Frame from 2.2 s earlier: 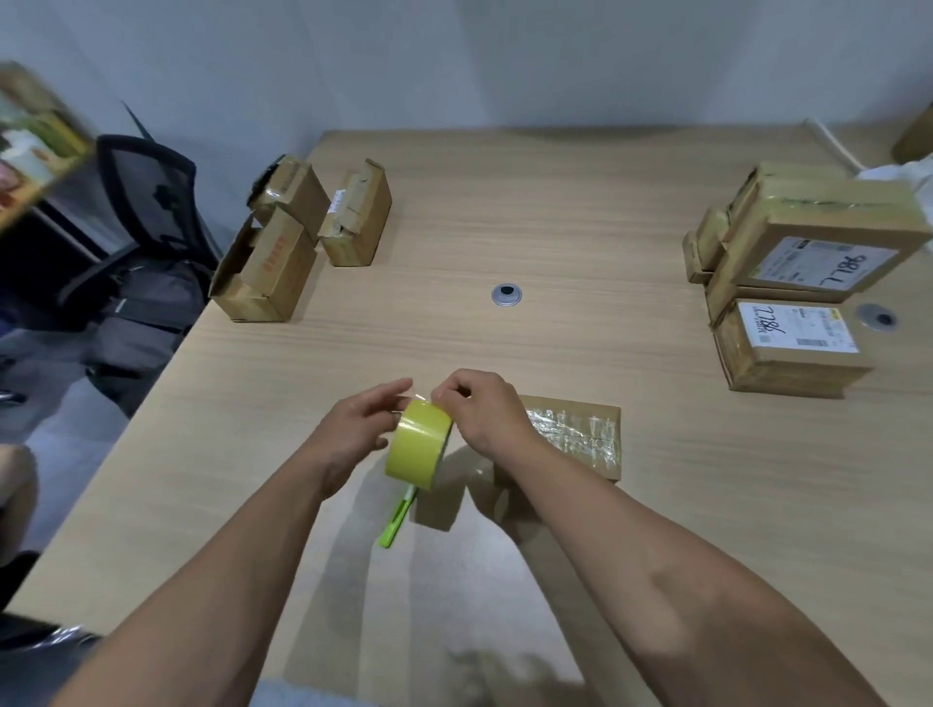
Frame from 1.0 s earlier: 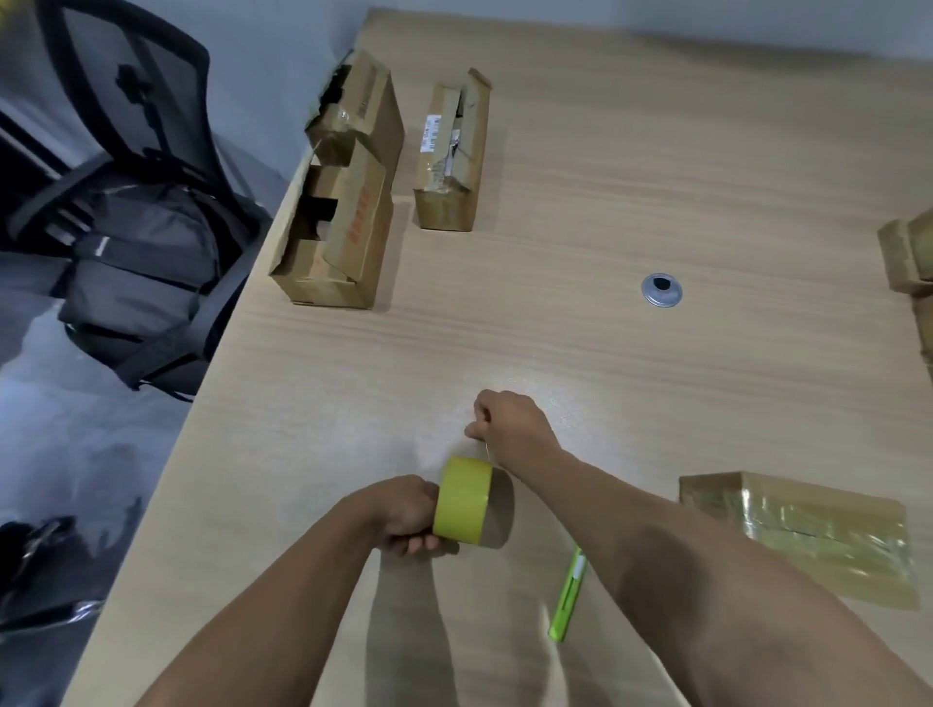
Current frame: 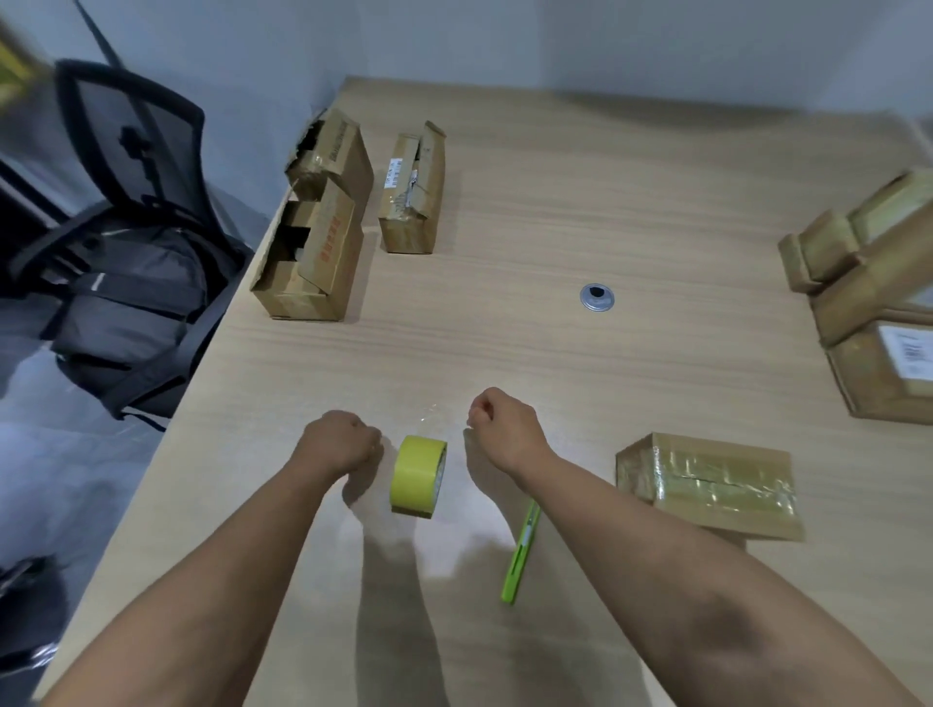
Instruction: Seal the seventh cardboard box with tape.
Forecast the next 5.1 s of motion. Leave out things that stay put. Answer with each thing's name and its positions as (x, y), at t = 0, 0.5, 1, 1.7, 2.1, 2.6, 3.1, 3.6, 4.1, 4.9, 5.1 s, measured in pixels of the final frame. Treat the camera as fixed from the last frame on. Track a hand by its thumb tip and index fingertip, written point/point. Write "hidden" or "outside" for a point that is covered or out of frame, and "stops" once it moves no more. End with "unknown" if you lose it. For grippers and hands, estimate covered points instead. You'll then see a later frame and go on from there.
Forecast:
taped cardboard box with round logo: (710, 487) (710, 487) (697, 492) (686, 482) (684, 485) (687, 485) (688, 487) (690, 488) (683, 485) (686, 488) (686, 473)
left hand: (376, 437)/(371, 458) (538, 425)/(545, 435) (676, 446)/(679, 466) (711, 461)/(658, 445) (685, 460)/(649, 442) (710, 448)/(672, 454) (653, 457)/(700, 488) (707, 476)/(669, 443) (673, 468)/(667, 450) (643, 465)/(678, 447) (632, 465)/(659, 448)
right hand: (482, 408)/(474, 415) (622, 408)/(602, 416) (788, 445)/(775, 418) (744, 464)/(782, 436) (766, 467)/(775, 437) (738, 455)/(764, 448) (782, 459)/(767, 450) (738, 476)/(796, 434) (762, 471)/(790, 434) (815, 467)/(798, 436) (818, 457)/(789, 438)

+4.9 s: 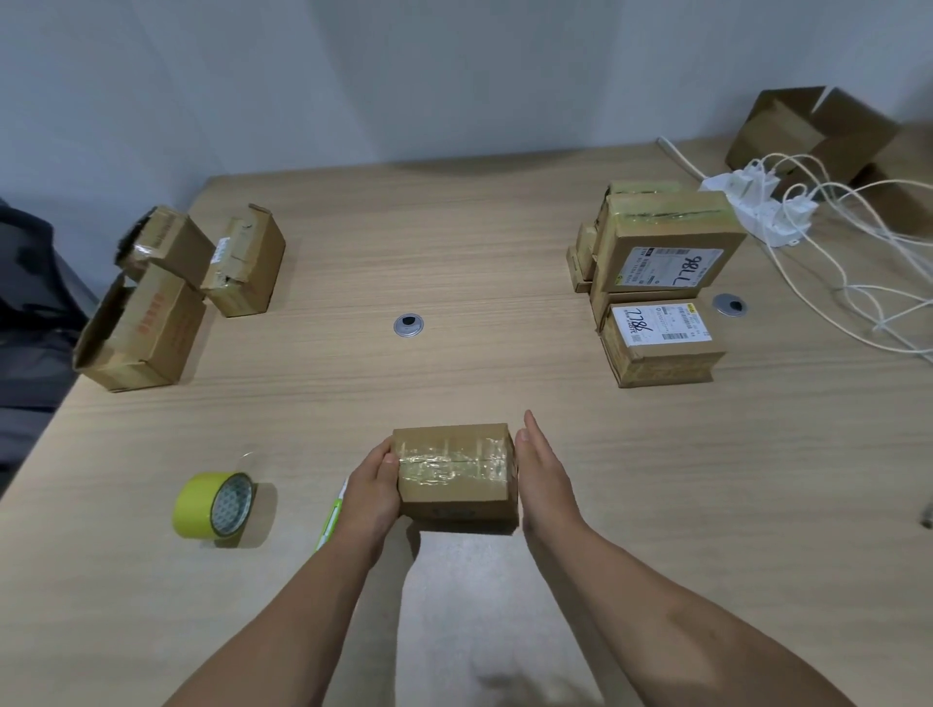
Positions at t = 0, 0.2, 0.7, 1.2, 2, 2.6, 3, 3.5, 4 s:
taped cardboard box with round logo: (455, 474) (454, 461) (453, 461) (441, 472) (443, 473) (442, 474) (441, 474) (437, 464) (450, 480)
left hand: (389, 457)/(413, 435) (378, 458)/(402, 439) (400, 427)/(418, 429) (415, 437)/(415, 453) (420, 437)/(431, 446) (408, 452)/(427, 444) (404, 454)/(418, 444) (368, 455)/(389, 452) (380, 454)/(401, 455)
right hand: (523, 430)/(525, 408) (517, 421)/(523, 412) (467, 413)/(491, 396) (451, 427)/(472, 414) (451, 427)/(486, 401) (470, 432)/(486, 402) (476, 429)/(483, 403) (505, 425)/(515, 418) (479, 434)/(505, 429)

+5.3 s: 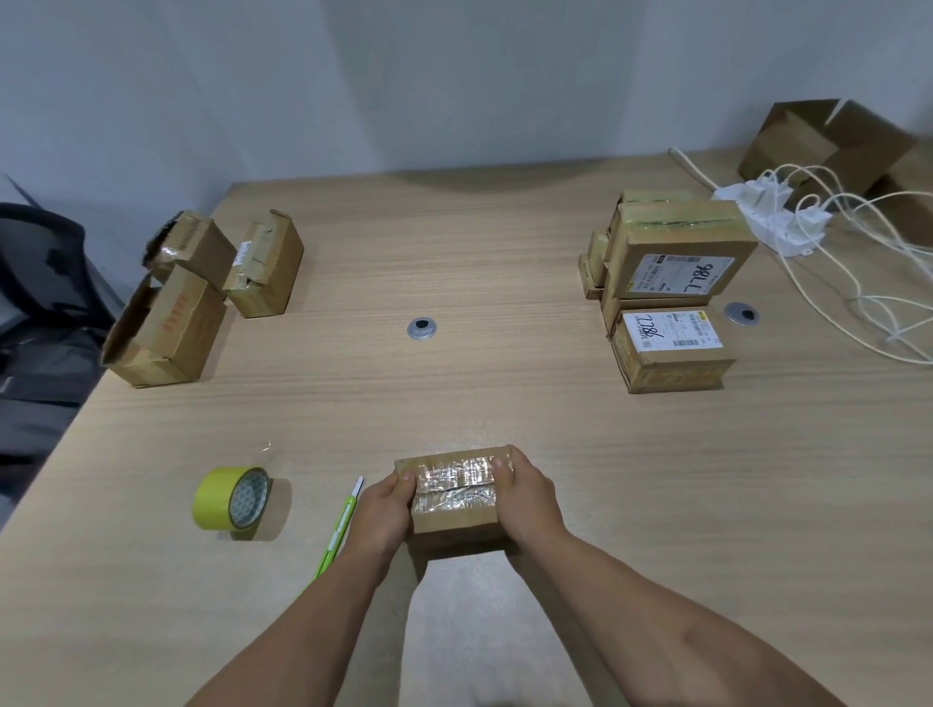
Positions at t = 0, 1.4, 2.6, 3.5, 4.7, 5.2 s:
taped cardboard box with round logo: (456, 497) (456, 494) (438, 498) (431, 494) (555, 434) (652, 358)
left hand: (406, 476)/(425, 475) (407, 483)/(420, 460) (403, 489)/(422, 484) (345, 510)/(371, 513) (501, 439)/(520, 429) (620, 353)/(633, 336)
right hand: (501, 456)/(501, 448) (511, 463)/(509, 452) (469, 458)/(480, 441) (491, 481)/(464, 486) (651, 405)/(614, 419) (777, 331)/(741, 338)

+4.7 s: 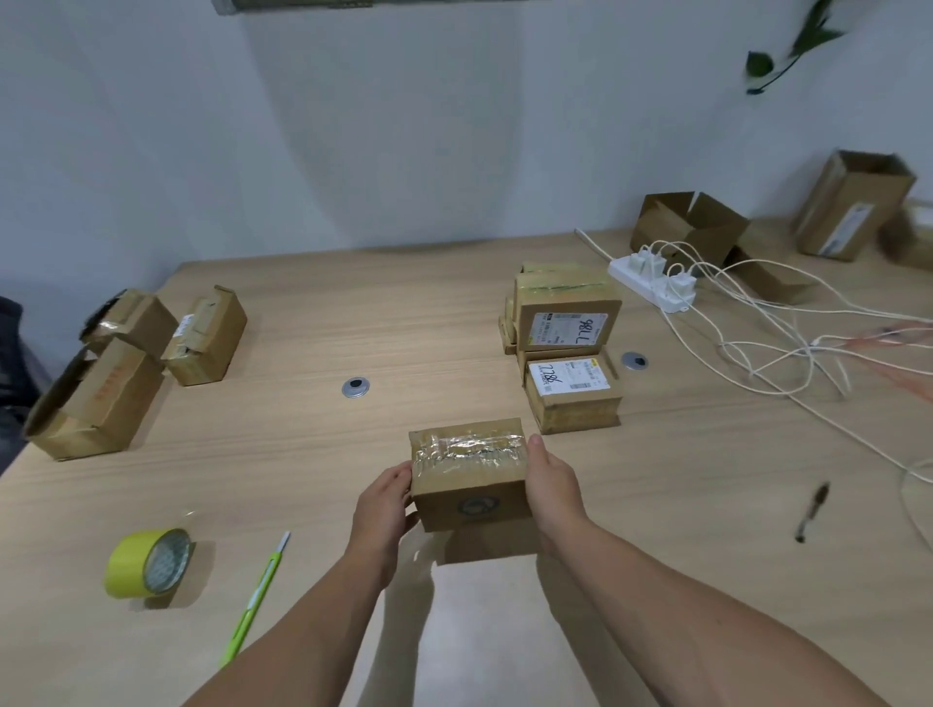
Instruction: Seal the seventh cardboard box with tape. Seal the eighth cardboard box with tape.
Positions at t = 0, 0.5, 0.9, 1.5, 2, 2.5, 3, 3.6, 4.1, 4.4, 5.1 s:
taped cardboard box with round logo: (471, 474) (565, 394) (579, 369) (575, 356) stops
left hand: (410, 475)/(428, 465) (512, 393)/(523, 380) (533, 365)/(557, 350) (532, 349)/(556, 339) (511, 414)/(506, 415) (329, 547)/(344, 548) outside/(106, 697) (43, 614)/(59, 619) (4, 534)/(1, 542) (10, 482)/(33, 488) (13, 431)/(48, 431)
right hand: (536, 435)/(513, 452) (632, 368)/(614, 377) (641, 348)/(619, 357) (636, 338)/(611, 352) (587, 428)/(575, 440) (407, 512)/(408, 531) (215, 611)/(219, 622) (197, 499)/(190, 533) (129, 448)/(114, 470) (121, 432)/(121, 445) (98, 416)/(110, 421)

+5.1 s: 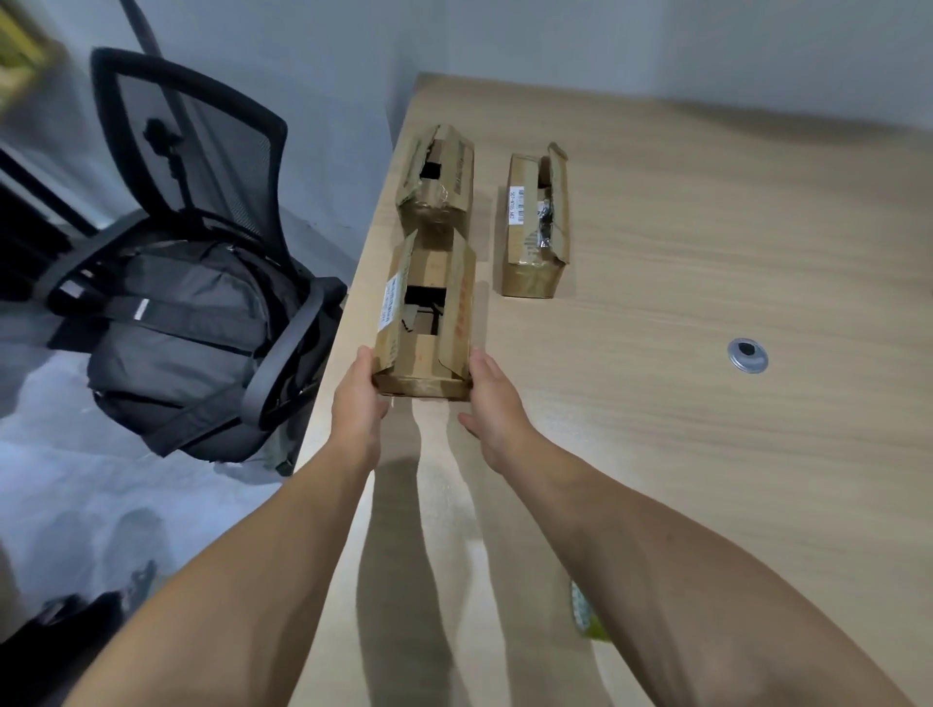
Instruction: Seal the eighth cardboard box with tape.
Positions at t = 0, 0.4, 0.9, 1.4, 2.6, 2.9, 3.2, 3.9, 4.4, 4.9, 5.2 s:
long cardboard box with red print: (426, 316) (446, 388) (537, 443) (771, 542) (766, 553) (766, 557) (765, 552) (839, 582) (847, 586) stops
left hand: (366, 348)/(397, 351) (379, 435)/(403, 436) (483, 545)/(501, 547) (764, 652)/(771, 654) (730, 602)/(735, 605) (716, 620)/(732, 650) (719, 600)/(734, 628) (797, 564)/(774, 567) (743, 584)/(764, 613) (722, 601)/(741, 622) (683, 659)/(698, 695)
right hand: (476, 352)/(463, 348) (504, 433)/(485, 434) (623, 528)/(593, 477) (907, 649)/(827, 577) (868, 589)/(824, 586) (891, 509)/(865, 478) (884, 488)/(849, 460) outside outside outside (815, 703)/outside

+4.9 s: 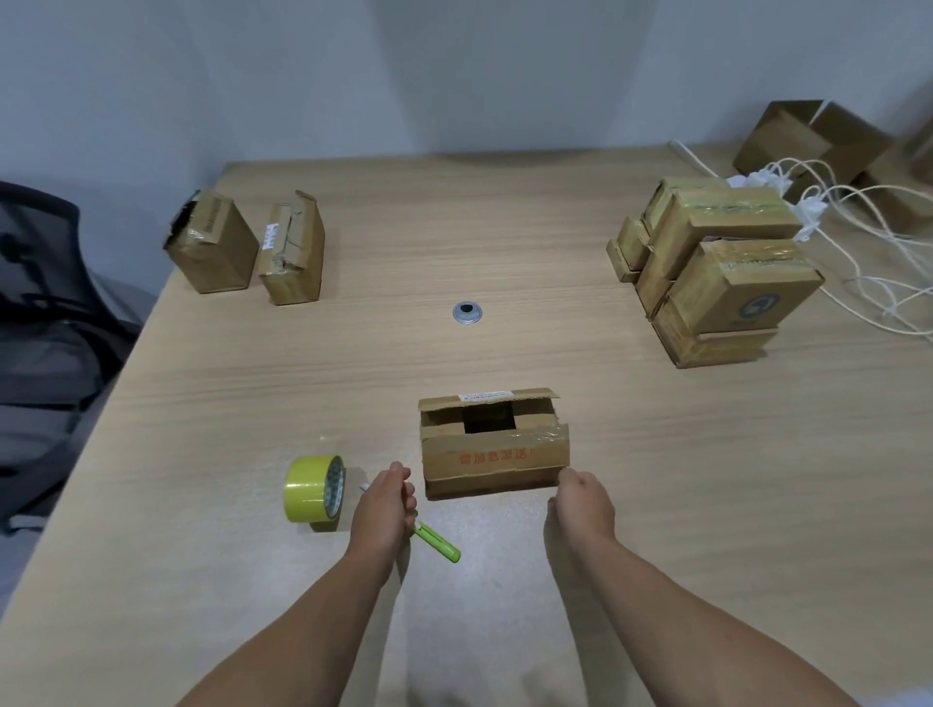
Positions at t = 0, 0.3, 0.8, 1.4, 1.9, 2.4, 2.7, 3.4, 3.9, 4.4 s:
yellow tape roll: (315, 488) (315, 488) (315, 488) (321, 494) (322, 503) (343, 464) (370, 451) (463, 445) (504, 436) (505, 442)
long cardboard box with red print: (493, 443) (493, 443) (493, 443) (493, 443) (493, 443) (493, 443) (491, 444) (487, 459) (505, 462) (505, 464)
left hand: (398, 468)/(415, 481) (375, 520)/(384, 542) (272, 538)/(279, 553) (301, 440)/(309, 457) (312, 459)/(312, 447) (334, 411)/(339, 411) (377, 394)/(389, 402) (506, 404)/(509, 416) (547, 411)/(551, 422) (551, 417)/(543, 417)
right hand: (568, 480)/(556, 491) (466, 523)/(463, 533) (359, 467)/(362, 481) (346, 453)/(345, 462) (334, 454)/(327, 452) (382, 394)/(375, 377) (487, 424)/(475, 397) (532, 435)/(522, 430) (575, 425)/(556, 421) (580, 402)/(561, 429)

